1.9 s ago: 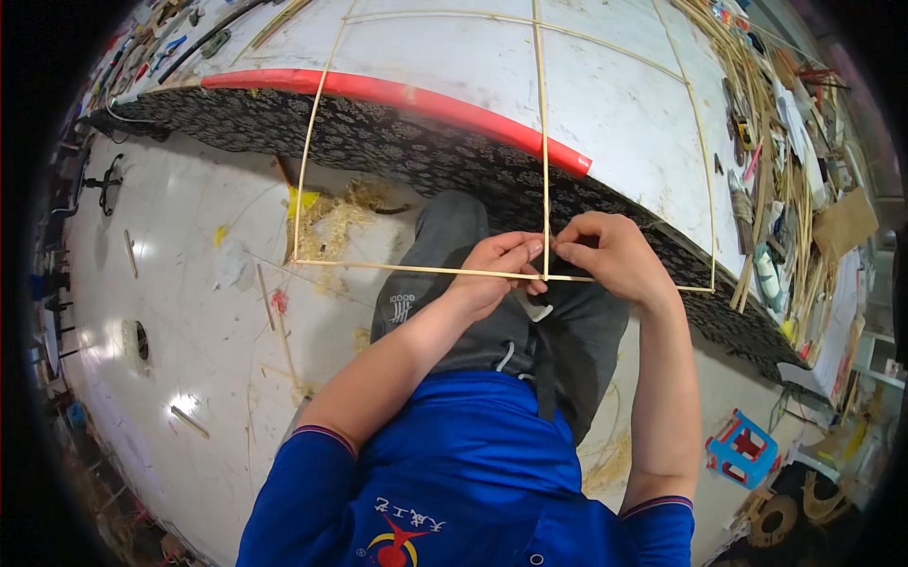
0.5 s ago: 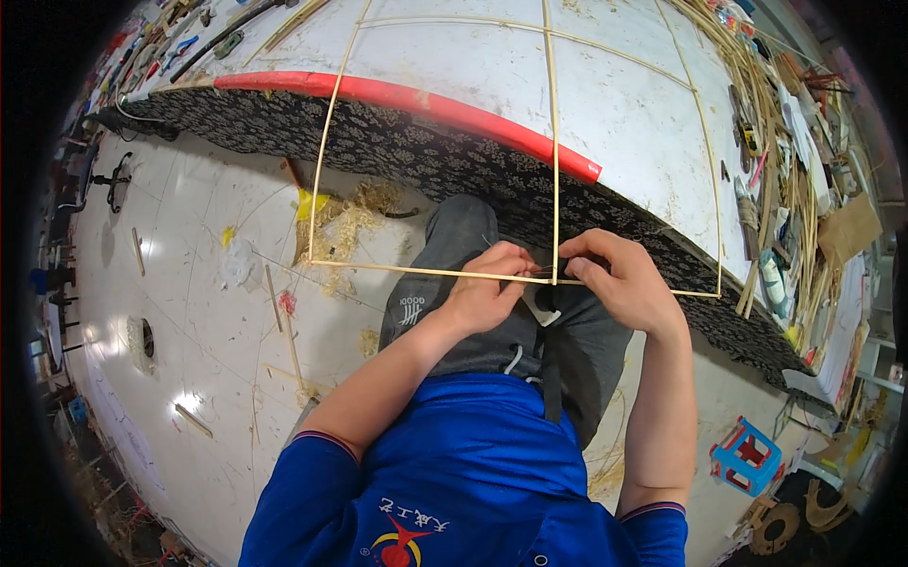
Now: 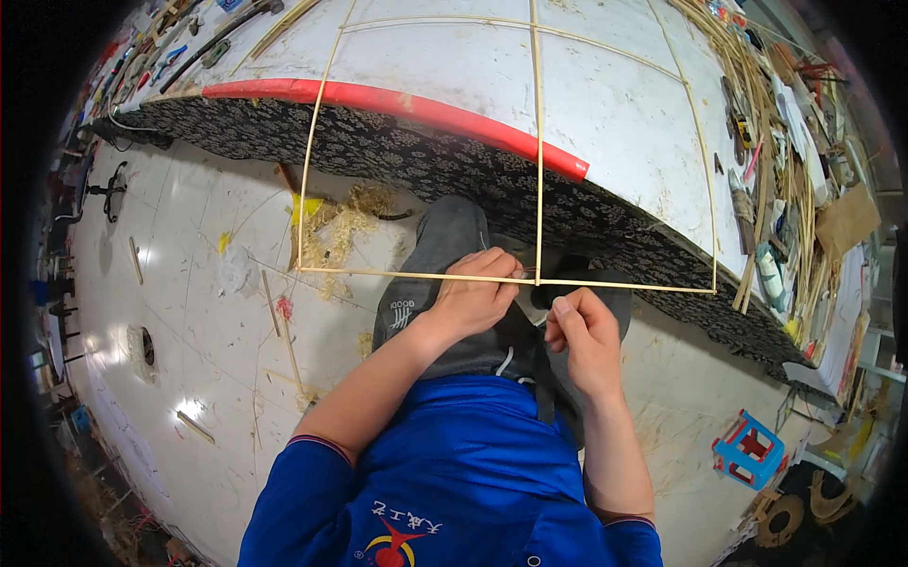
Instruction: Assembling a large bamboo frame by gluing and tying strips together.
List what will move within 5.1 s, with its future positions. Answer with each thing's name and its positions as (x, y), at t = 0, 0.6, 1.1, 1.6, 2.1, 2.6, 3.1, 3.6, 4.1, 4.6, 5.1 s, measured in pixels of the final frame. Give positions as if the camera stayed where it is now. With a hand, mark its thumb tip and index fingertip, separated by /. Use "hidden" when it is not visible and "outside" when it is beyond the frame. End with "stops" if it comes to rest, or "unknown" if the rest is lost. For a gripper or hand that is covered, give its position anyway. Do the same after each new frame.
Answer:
bamboo grid frame: (539, 142) (536, 146) (533, 152) (538, 146) (542, 148) (543, 151) (544, 151) (539, 158) (543, 166) (543, 158) (541, 156)
left hand: (516, 277)/(513, 275) (518, 288)/(515, 282) (527, 296)/(518, 286) (521, 312)/(518, 306) (517, 343)/(519, 335) (516, 353)/(514, 345) (519, 279)/(512, 261) (546, 259)/(535, 269) stops
right hand: (560, 300)/(554, 317) (564, 273)/(547, 277) (553, 277)/(540, 281) (547, 282)/(546, 278) (553, 283)/(556, 279) (553, 286)/(555, 282) (554, 281)/(554, 280) (551, 283)/(549, 279) (549, 290)/(542, 295) (560, 281)/(547, 287) (561, 280)/(548, 289)

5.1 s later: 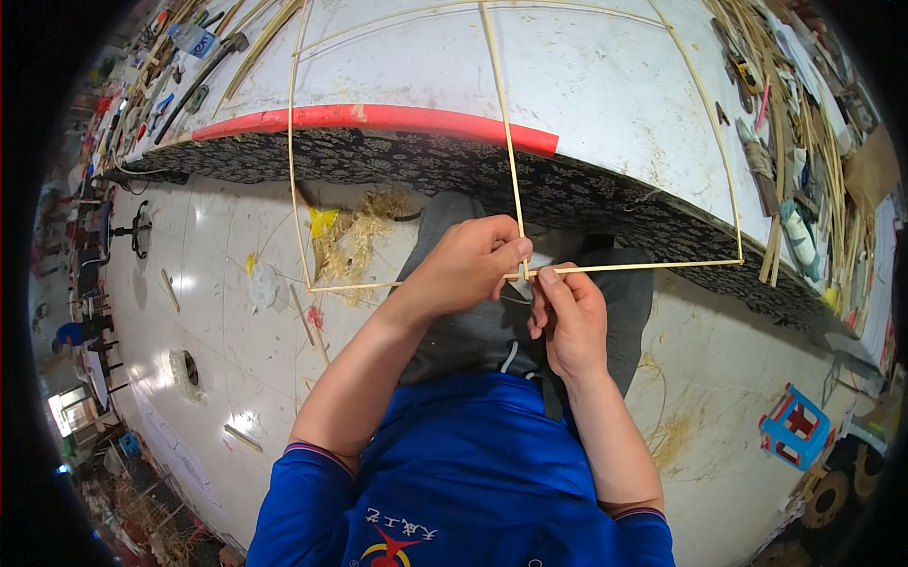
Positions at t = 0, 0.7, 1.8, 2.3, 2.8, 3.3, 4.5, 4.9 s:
bamboo grid frame: (509, 137) (510, 133) (514, 127) (514, 109) (507, 107) (502, 105) (511, 120) (513, 120)
thin binding strip: (524, 286) (526, 283) (544, 277) (555, 308) (555, 304) (553, 300) (525, 262) (524, 266)
left hand: (532, 244)/(521, 263) (532, 244)/(523, 261) (541, 242)/(531, 251) (537, 236)/(523, 240) (526, 244)/(520, 237) (525, 261)/(524, 254) (512, 247)/(509, 245) (519, 250)/(516, 251)
right hand: (550, 269)/(538, 281) (551, 267)/(536, 280) (559, 280)/(565, 288) (548, 254)/(554, 265) (555, 252)/(552, 264) (553, 250)/(553, 266) (536, 253)/(540, 256) (545, 256)/(543, 258)

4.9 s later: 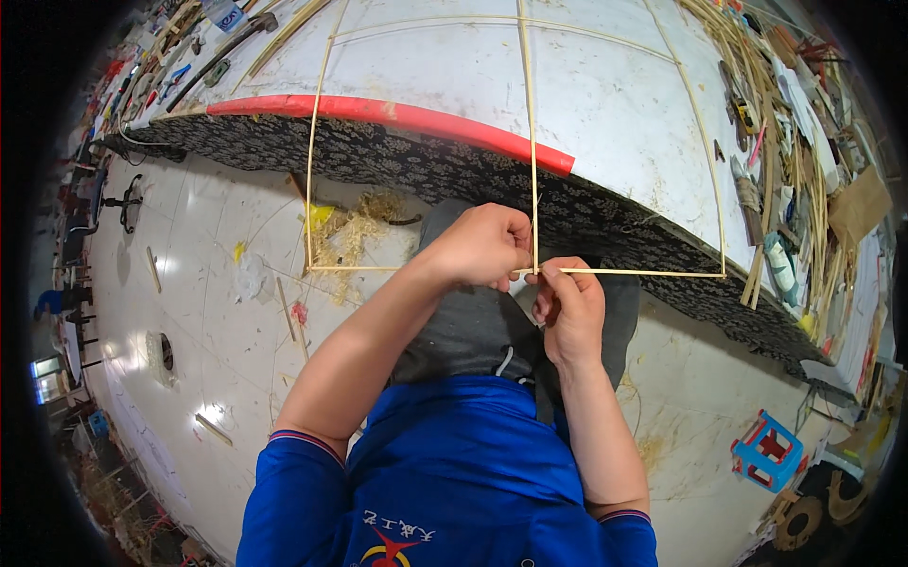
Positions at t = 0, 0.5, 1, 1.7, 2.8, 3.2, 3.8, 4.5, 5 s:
thin binding strip: (529, 274) (524, 275) (523, 272) (535, 282) (549, 272) (554, 268) (557, 268) (567, 265) (550, 269)
right hand: (550, 266)/(548, 267) (541, 270)/(531, 261) (533, 270)/(529, 269) (536, 292)/(533, 299) (559, 253)/(565, 249) (576, 234)/(583, 233) (571, 298)/(572, 293) (565, 296)/(572, 292) (537, 278)/(535, 276)

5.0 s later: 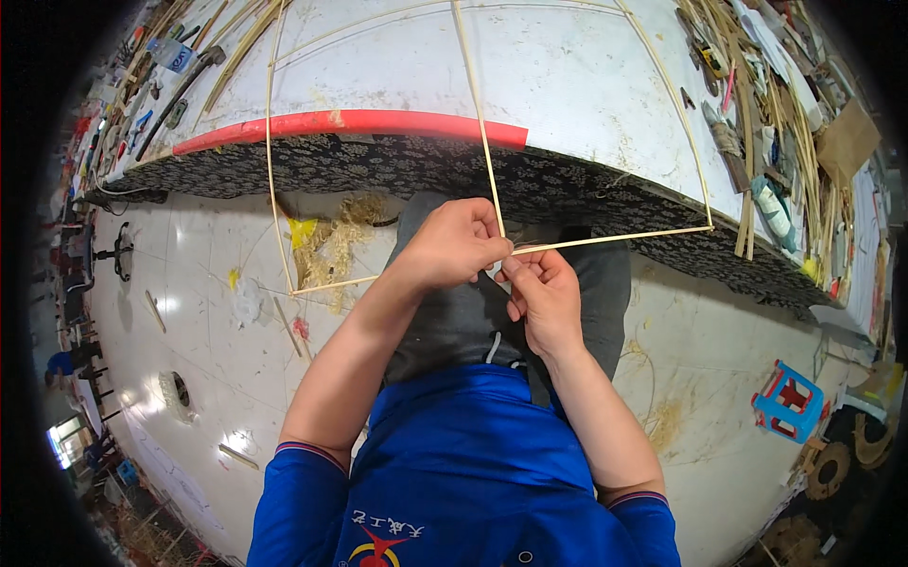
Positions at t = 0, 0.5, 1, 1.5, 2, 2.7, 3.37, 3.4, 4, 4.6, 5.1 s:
bamboo grid frame: (482, 128) (481, 125) (481, 123) (485, 120) (485, 117) (491, 126) (490, 116) (490, 114) (498, 102) (500, 104) (493, 83)
thin binding strip: (524, 248) (522, 245) (529, 232) (522, 236) (506, 251) (480, 218) (479, 218) (474, 218) (491, 200) (487, 206) hidden
left hand: (508, 249)/(497, 246) (501, 237)/(495, 238) (505, 241)/(497, 243) (498, 247)/(541, 216) (499, 256)/(502, 257) (490, 278)/(502, 263) (498, 275)/(512, 264) (500, 273)/(514, 262) (521, 257)/(536, 242) (517, 264)/(528, 255) (520, 263)/(527, 256)
right hand: (510, 259)/(509, 257) (501, 253)/(506, 254) (503, 250)/(508, 255) (508, 253)/(512, 259) (511, 252)/(516, 258) (515, 253)/(519, 257) (525, 247)/(527, 251) (526, 246)/(528, 250) (545, 229)/(546, 236) (562, 230)/(548, 244) (556, 241)/(542, 259)

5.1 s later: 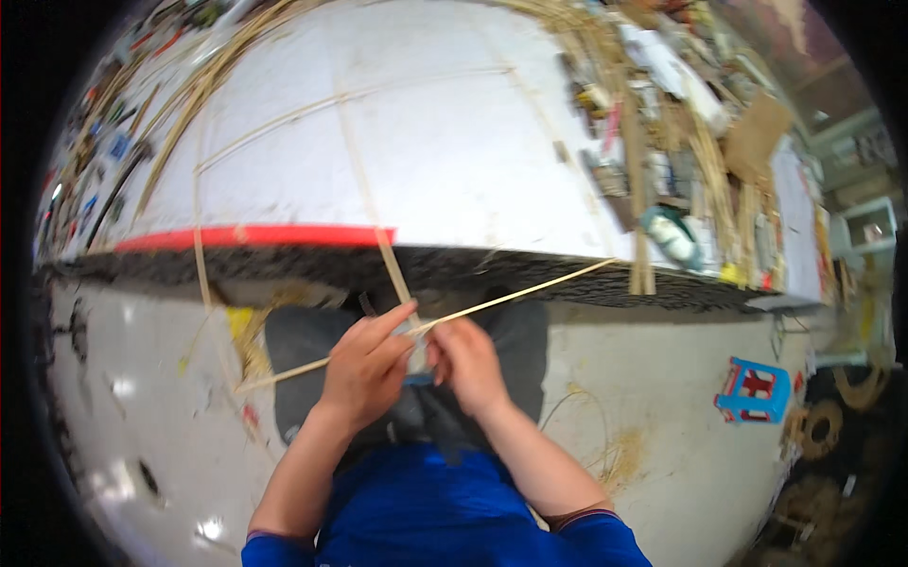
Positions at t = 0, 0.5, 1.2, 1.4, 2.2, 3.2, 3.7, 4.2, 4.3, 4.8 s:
bamboo grid frame: (362, 184) (355, 141) (342, 158) (362, 157) (345, 163) (365, 210) stops
small white glue bottle: (678, 167) (678, 167) (653, 157) (679, 161) (554, 300) (439, 365) (435, 362) stops
right hand: (440, 323)/(431, 341) (665, 256)/(669, 261) (653, 175)/(661, 162) (677, 169)/(687, 164) (566, 303)/(578, 281) (476, 365)/(477, 344) (479, 360)/(477, 339) unknown

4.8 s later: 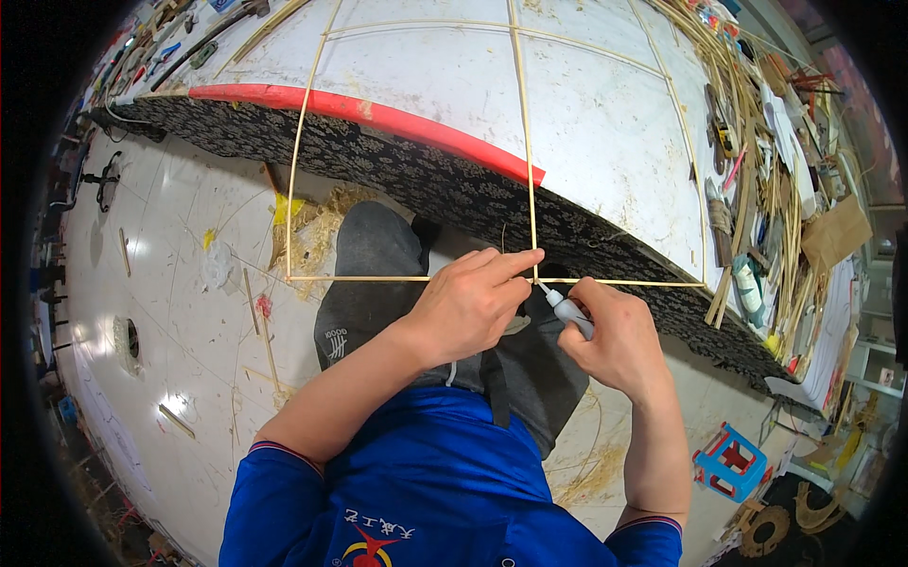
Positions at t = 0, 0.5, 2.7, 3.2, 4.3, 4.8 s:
bamboo grid frame: (529, 142) (528, 144) (529, 101) (528, 110) (523, 94) (519, 89)
small white glue bottle: (569, 312) (571, 314) (757, 227) hidden hidden hidden
left hand: (514, 301)/(525, 291) (516, 300)/(526, 292) (500, 307)/(505, 303) (514, 302)/(520, 295) (523, 303)/(525, 294) (467, 213)/(457, 189)
right hand: (576, 327)/(586, 310) (579, 326)/(585, 309) (753, 234)/(760, 228) (770, 251)/(779, 242) (610, 279)/(597, 288) (616, 280)/(607, 286)

